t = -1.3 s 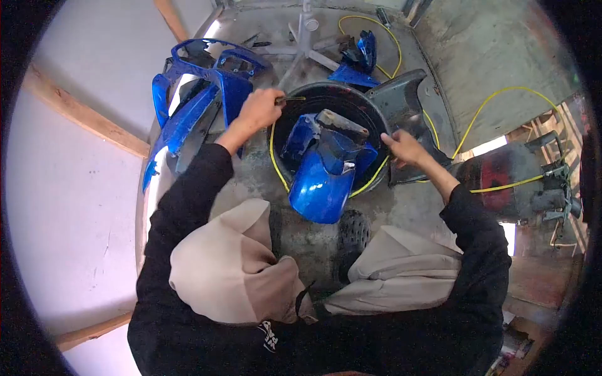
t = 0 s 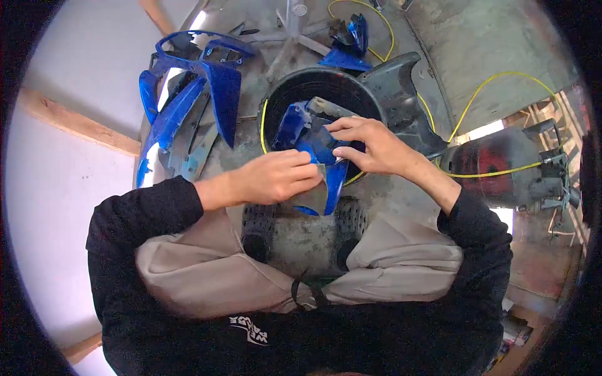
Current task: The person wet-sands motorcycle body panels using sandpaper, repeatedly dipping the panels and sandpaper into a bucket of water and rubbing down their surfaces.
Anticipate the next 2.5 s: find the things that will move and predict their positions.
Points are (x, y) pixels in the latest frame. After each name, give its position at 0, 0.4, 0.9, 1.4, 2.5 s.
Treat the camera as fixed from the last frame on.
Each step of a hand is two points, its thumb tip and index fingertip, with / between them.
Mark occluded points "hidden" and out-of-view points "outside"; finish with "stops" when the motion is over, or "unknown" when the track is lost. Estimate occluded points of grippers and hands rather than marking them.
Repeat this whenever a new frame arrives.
grey sandpaper sheet: (311, 193) (307, 177) (299, 162) (297, 172) (299, 209)
left hand: (298, 189)/(318, 179) (292, 177)/(314, 164) (281, 167)/(306, 148) (285, 170)/(306, 154) (281, 204)/(313, 194)

